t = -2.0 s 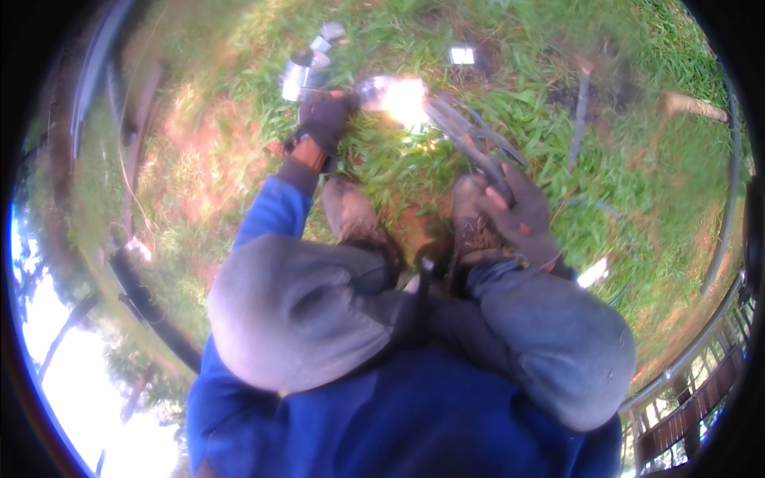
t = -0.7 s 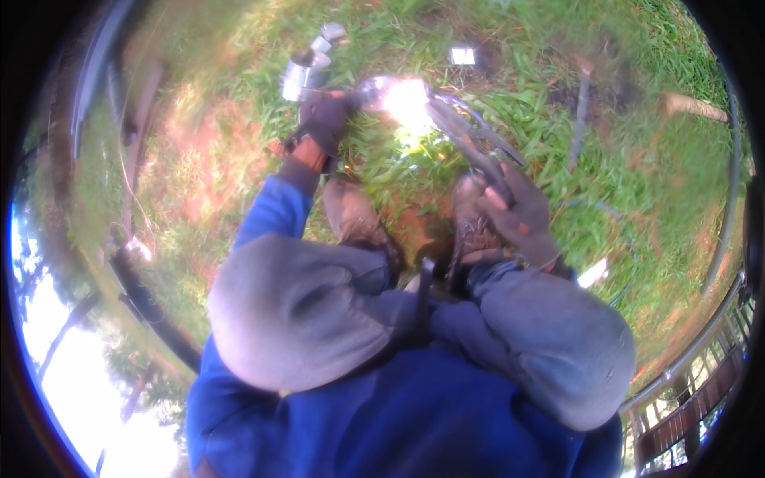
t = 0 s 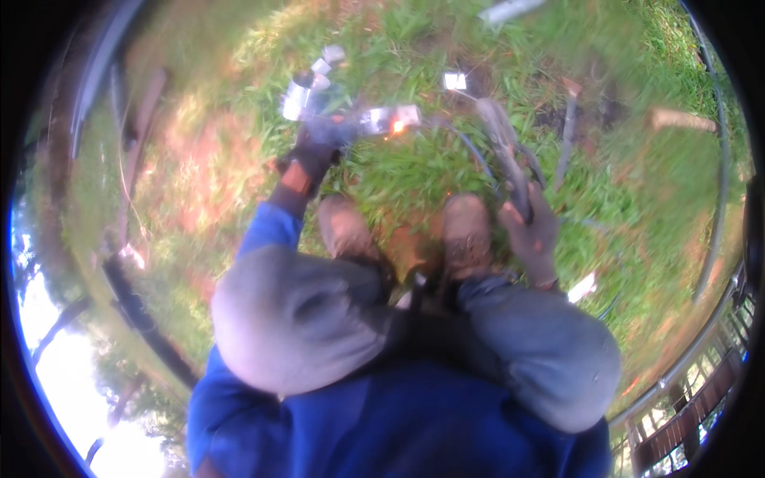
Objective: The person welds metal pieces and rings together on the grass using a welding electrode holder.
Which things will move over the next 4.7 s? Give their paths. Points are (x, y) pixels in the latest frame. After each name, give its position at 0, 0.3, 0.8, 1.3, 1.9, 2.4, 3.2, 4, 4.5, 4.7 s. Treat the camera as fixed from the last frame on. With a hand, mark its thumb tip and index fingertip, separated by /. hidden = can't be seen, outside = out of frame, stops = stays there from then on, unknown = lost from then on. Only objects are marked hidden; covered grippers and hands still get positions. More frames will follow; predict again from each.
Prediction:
welding electrode holder: (507, 153) (515, 157) (507, 159) (494, 160) (480, 154) (464, 151) stops
metal ring with welded tabs: (378, 121) (378, 118) (382, 131) (384, 138) (382, 121) (383, 119) (379, 119) (378, 120) (388, 122) (379, 119)
left hand: (342, 131)/(344, 132) (349, 127)/(346, 125) (355, 151)/(351, 137) (363, 149)/(359, 140) (354, 133)/(354, 130) (349, 136)/(354, 133) (351, 137)/(356, 131) (341, 137)/(349, 136) (352, 135)/(355, 135) (349, 136)/(355, 133)
right hand: (507, 208)/(524, 182) (508, 210)/(526, 185) (504, 212)/(519, 188) (497, 216)/(511, 190) (490, 213)/(503, 186) (475, 207)/(494, 175) (473, 206)/(488, 172) stops

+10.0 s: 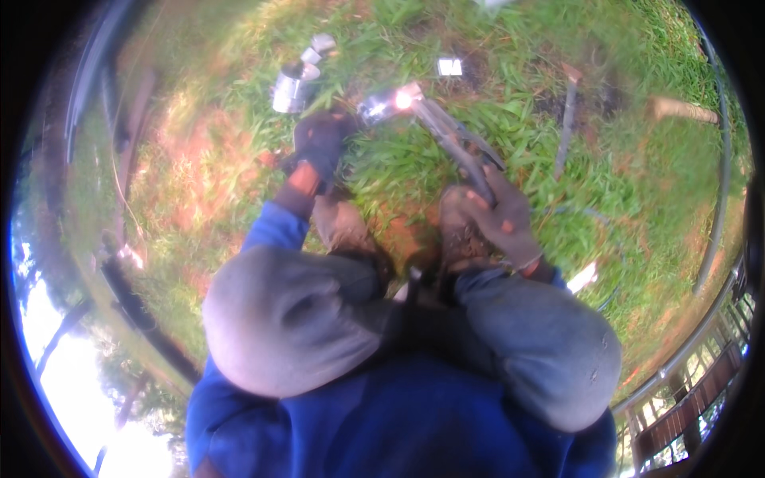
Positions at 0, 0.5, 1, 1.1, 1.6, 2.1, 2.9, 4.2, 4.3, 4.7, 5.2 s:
welding electrode holder: (457, 141) (457, 142) (463, 137) (460, 139) (458, 139) (461, 144) (462, 149) (579, 141) (601, 149) (626, 171) (625, 175)
metal ring with welded tabs: (378, 108) (379, 106) (379, 105) (377, 107) (378, 106) hidden hidden (326, 137) (299, 138) (233, 123) (245, 96)
left hand: (342, 128)/(350, 125) (344, 127)/(350, 126) (340, 127)/(348, 124) (342, 126)/(350, 126) (343, 130)/(348, 125) (334, 138)/(343, 126) (333, 136)/(344, 126) (316, 169)/(316, 164) (301, 168)/(301, 164) (255, 147)/(261, 147) (261, 118)/(259, 111)
right hand: (471, 197)/(481, 170) (473, 201)/(474, 181) (475, 193)/(491, 162) (472, 195)/(489, 164) (470, 194)/(483, 166) (469, 199)/(482, 163) (467, 197)/(479, 167) (560, 197)/(560, 183) (576, 197)/(577, 182) (606, 193)/(610, 183) (606, 197)/(617, 190)

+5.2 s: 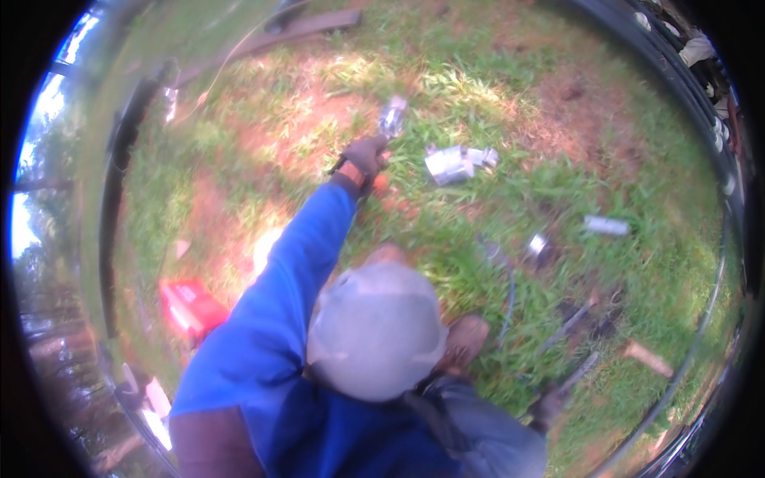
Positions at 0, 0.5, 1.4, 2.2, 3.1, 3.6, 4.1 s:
welding electrode holder: (576, 375) (576, 367) hidden hidden hidden (556, 381) (562, 369)
metal ring with welded tabs: (392, 119) (388, 120) (388, 120) (388, 120) (388, 120) (388, 120) (353, 117)
left hand: (382, 145)/(384, 138) (285, 172)/(281, 177) (221, 329)/(220, 329) (192, 323)/(211, 311) (329, 261)/(321, 267) (378, 143)/(366, 148) (341, 158)/(337, 138)
right hand: (554, 383)/(563, 382) (549, 375)/(561, 382) (512, 311)/(514, 293) (483, 340)/(500, 328) (521, 327)/(535, 302) (580, 335)/(582, 330) (548, 372)/(544, 379)

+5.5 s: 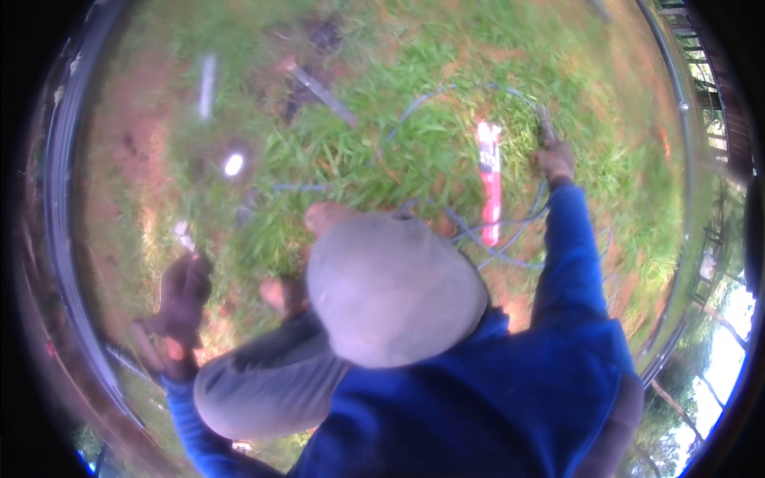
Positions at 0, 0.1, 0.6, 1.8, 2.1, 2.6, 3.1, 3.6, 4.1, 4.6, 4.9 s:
welding electrode holder: (547, 131) (547, 137) hidden hidden hidden (542, 139) (542, 99) (386, 55) (297, 162) (294, 141) (368, 64)
metal ring with welded tabs: (186, 243) (185, 247) hidden (186, 321) stops
welding electrode rod: hidden hidden hidden hidden (240, 129) (200, 197) (216, 208) (195, 202) (215, 186) (221, 172) hidden
left hand: (194, 258)/(205, 265) (200, 262)/(210, 272) (223, 280)/(218, 282) (242, 287)/(238, 277) (243, 203)/(221, 147) (212, 214)/(213, 195) (204, 216)/(207, 196) (189, 211)/(190, 188) (199, 202)/(202, 178) (202, 200)/(194, 167) (197, 201)/(180, 183)
right hand: (535, 149)/(556, 144) (536, 154)/(556, 151) (478, 130)/(487, 123) (451, 23)/(470, 29) (244, 72)/(260, 59) (522, 161)/(543, 154) (527, 132)/(535, 125) (415, 100)/(422, 35) (341, 152)/(337, 121) (346, 148)/(331, 95) (384, 93)/(388, 91)

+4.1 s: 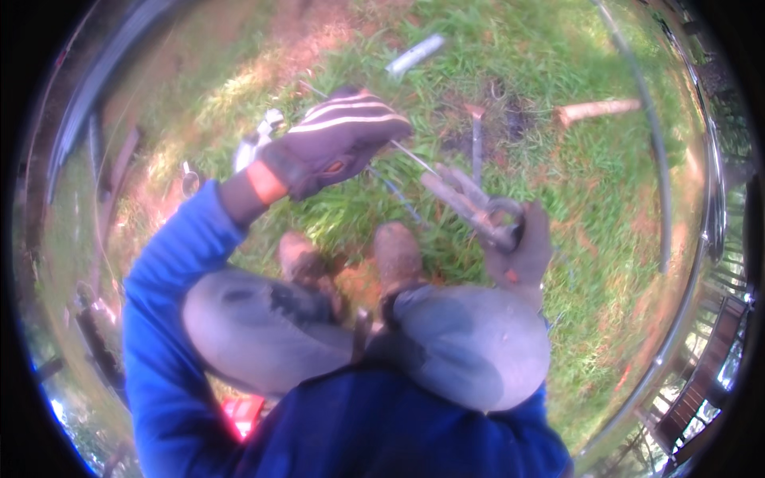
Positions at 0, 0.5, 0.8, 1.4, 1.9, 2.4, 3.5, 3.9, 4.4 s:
welding electrode holder: (470, 206) (469, 184) (530, 179) (520, 218) (505, 216) (528, 217) (510, 200) stops
small square metal piece: (369, 126) (369, 126) (369, 126) (369, 126) (330, 148) (287, 176) (262, 214) hidden hidden
plain metal ring: (249, 149) (249, 149) (249, 149) (249, 149) (249, 149) (249, 149) (263, 125) (352, 141) (365, 144)
ground clamp with cable: (345, 169) (345, 169) (345, 169) (345, 169) (345, 169) (345, 169) (369, 153) (384, 148) (388, 147)
left hand: (374, 138)/(407, 131) (377, 140)/(415, 118) (340, 122)/(346, 93) (367, 141)/(365, 132) (366, 145)/(365, 140) (292, 184)/(291, 173) (243, 125)/(244, 134) (335, 140)/(335, 145) (349, 156)/(352, 154)
right hand: (486, 224)/(514, 211) (486, 223)/(518, 186) (522, 206)/(521, 206) (525, 230)/(522, 237) (512, 222)/(511, 228) (519, 228)/(523, 232) (403, 171)/(412, 170) (404, 170)/(414, 167) (398, 169)/(409, 171)

